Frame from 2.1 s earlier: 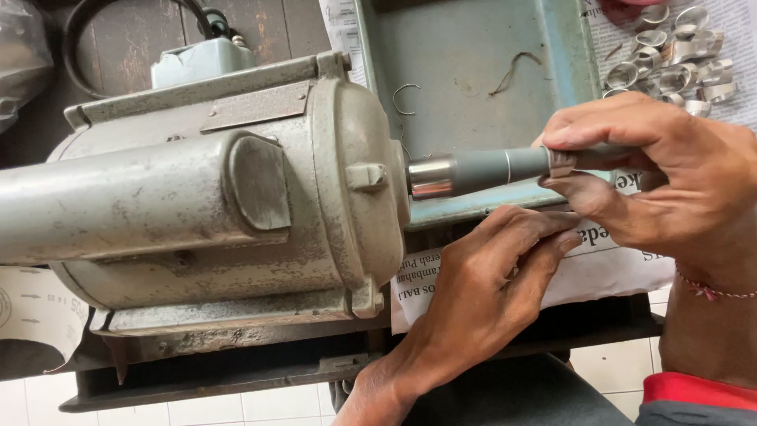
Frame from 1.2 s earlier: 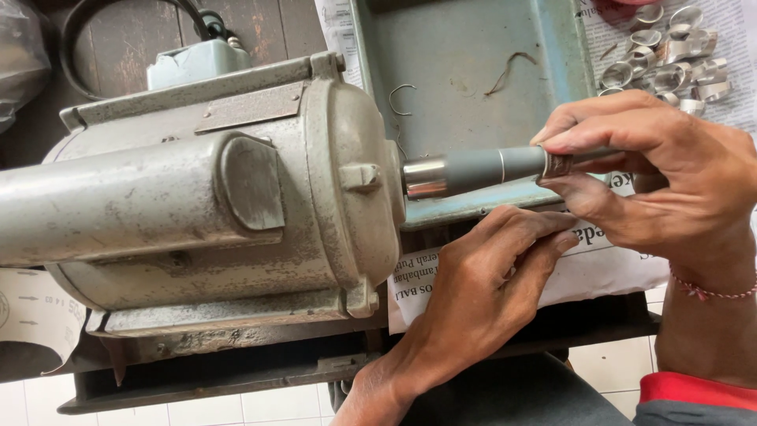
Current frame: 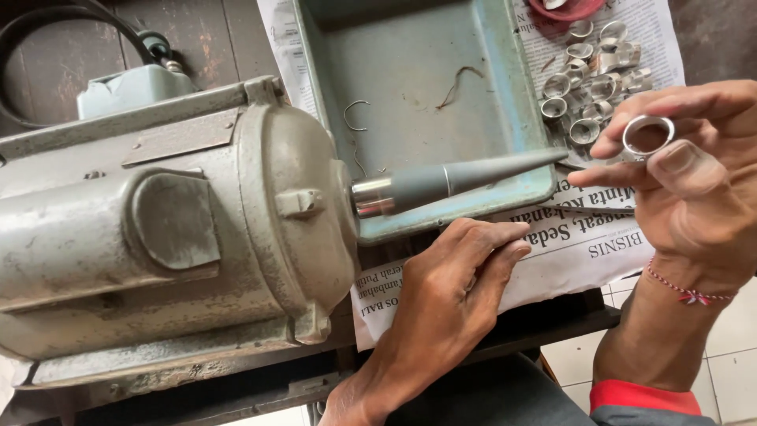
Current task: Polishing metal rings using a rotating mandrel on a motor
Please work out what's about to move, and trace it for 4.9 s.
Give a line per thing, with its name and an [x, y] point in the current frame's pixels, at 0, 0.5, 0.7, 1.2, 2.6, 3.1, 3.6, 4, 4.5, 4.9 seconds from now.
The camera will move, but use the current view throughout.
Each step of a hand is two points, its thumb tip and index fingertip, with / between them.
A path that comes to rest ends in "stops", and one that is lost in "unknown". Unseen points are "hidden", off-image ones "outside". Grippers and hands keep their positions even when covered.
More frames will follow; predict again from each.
wide silver metal ring: [648, 135] [641, 145] [621, 136] [605, 148] [520, 172] [510, 174] [504, 172] [501, 172] stops
right hand: [661, 145]/[665, 105] [644, 169]/[668, 128] [632, 145]/[630, 120] [597, 168]/[630, 117] [500, 191]/[521, 143] [498, 203]/[524, 152] [504, 196]/[511, 143] [493, 182]/[508, 140] [495, 189]/[494, 146] [492, 184]/[487, 156]

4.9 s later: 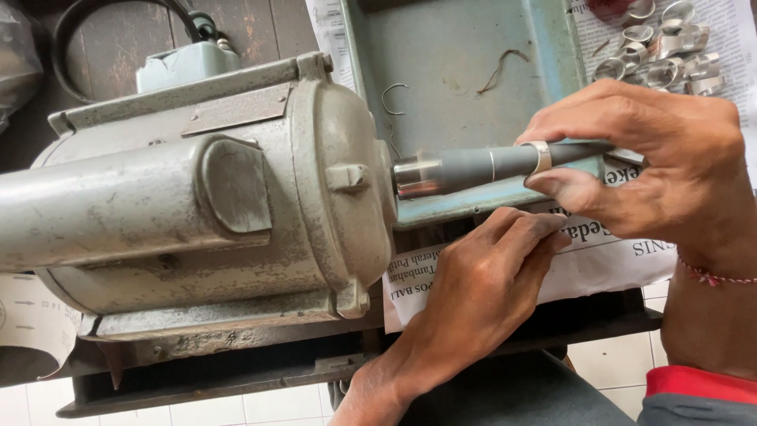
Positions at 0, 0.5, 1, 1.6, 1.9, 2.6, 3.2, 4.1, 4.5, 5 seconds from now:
wide silver metal ring: [541, 157] [542, 159] [539, 158] [539, 157] [540, 157] [542, 159] [540, 162] [536, 157] [542, 158] [593, 148]
right hand: [535, 171]/[532, 141] [531, 181]/[537, 140] [534, 176]/[535, 136] [532, 174]/[531, 143] [534, 173]/[530, 150] [530, 181]/[545, 138] [534, 174]/[550, 134] [542, 160]/[540, 138] [541, 163]/[552, 131] [593, 147]/[610, 121]

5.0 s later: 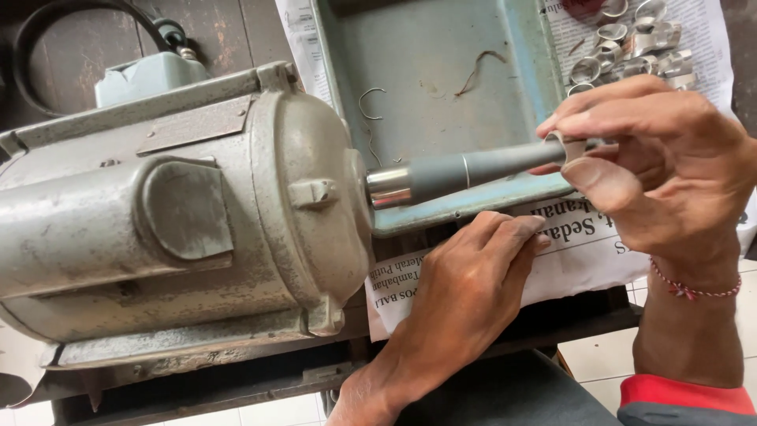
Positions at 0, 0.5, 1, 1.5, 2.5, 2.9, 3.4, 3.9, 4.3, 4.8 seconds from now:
wide silver metal ring: [569, 150] [548, 159] [534, 161] [525, 159] [528, 161] [529, 161] [527, 161] [644, 134] [642, 131] [657, 124]
left hand: [541, 240]/[542, 221] [540, 241]/[543, 220] [537, 242]/[536, 229] [537, 242]/[537, 229] [524, 245]/[538, 226] [524, 244]/[536, 225] [531, 244]/[535, 231] [541, 245]/[539, 224] stops
right hand: [569, 150]/[584, 123] [546, 167]/[561, 144] [518, 180]/[536, 131] [507, 173]/[519, 136] [508, 176]/[513, 134] [505, 182]/[509, 137] [506, 176]/[506, 138] [615, 162]/[647, 100] [623, 152]/[633, 89] [640, 134]/[634, 105]

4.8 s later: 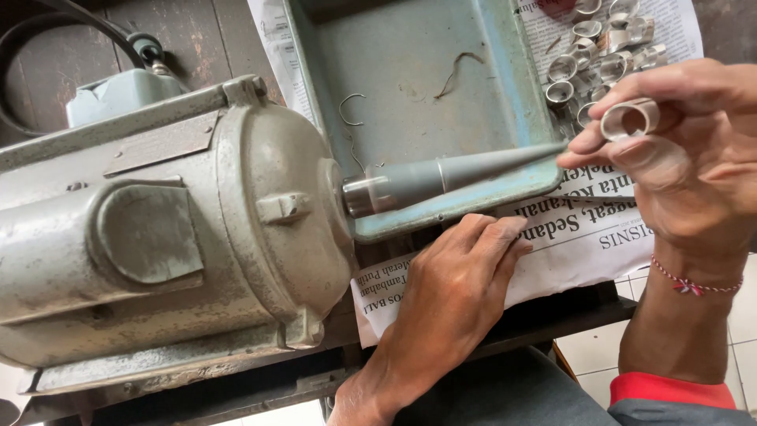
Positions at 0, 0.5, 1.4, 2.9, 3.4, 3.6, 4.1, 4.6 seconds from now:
wide silver metal ring: [629, 120] [621, 115] [548, 157] [520, 158] [521, 162] [520, 161] [502, 163] [508, 164]
right hand: [613, 131]/[607, 101] [601, 129]/[615, 97] [533, 181]/[554, 133] [506, 167]/[526, 132] [503, 175]/[528, 136] [506, 181]/[531, 136] [506, 182]/[519, 141] [502, 180]/[524, 135]

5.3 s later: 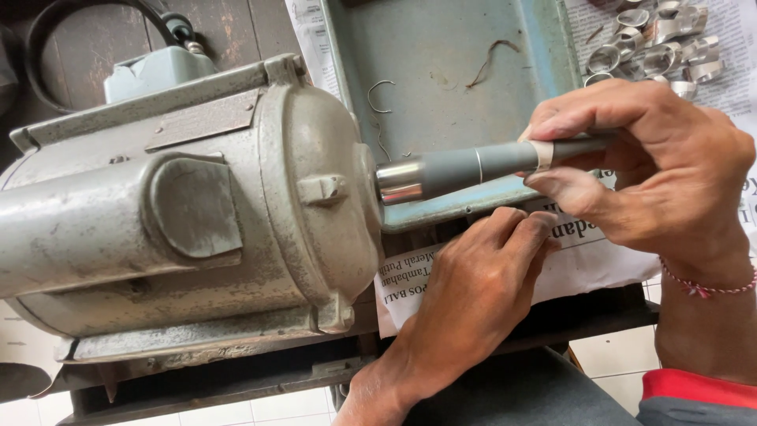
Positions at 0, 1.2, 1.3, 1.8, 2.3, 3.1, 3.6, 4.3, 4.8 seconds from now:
wide silver metal ring: [542, 155] [543, 155] [542, 156] [540, 157] [542, 157] [545, 157] [545, 160] [548, 162] [619, 148]
right hand: [529, 167]/[555, 121] [533, 161]/[542, 136] [534, 161]/[542, 139] [532, 164]/[550, 130] [527, 169]/[553, 128] [529, 168]/[555, 143] [532, 172]/[560, 148] [539, 171]/[570, 146] [595, 164]/[656, 123]

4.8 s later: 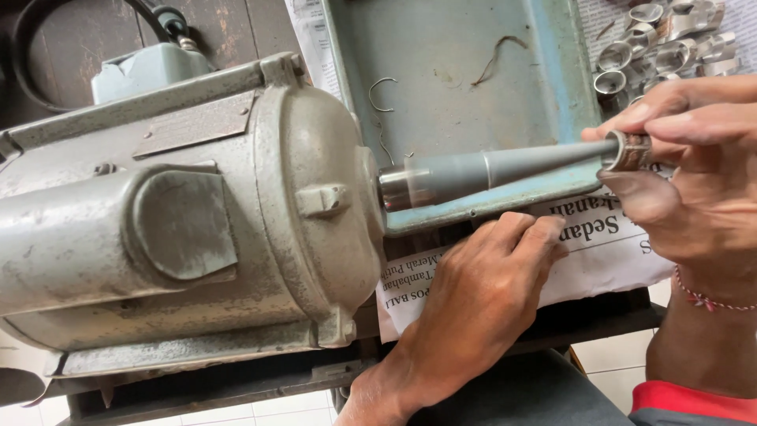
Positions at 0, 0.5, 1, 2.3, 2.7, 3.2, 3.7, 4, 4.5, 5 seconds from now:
wide silver metal ring: [629, 151] [658, 138] [674, 94] [544, 162] [547, 166] [559, 158] [564, 160] [568, 155] [569, 161] [561, 159]
left hand: [559, 249]/[559, 229] [564, 250]/[564, 223] [555, 248]/[563, 223] [553, 249]/[555, 229] [549, 250]/[555, 230] [556, 247]/[551, 238] stops
right hand: [604, 167]/[670, 127] [684, 145]/[695, 104] [641, 107]/[699, 71] [543, 166]/[549, 132] [544, 167]/[546, 141] [554, 168]/[559, 132] [559, 172]/[573, 129] [562, 162]/[565, 131] [564, 170]/[562, 132] [545, 185]/[546, 164]

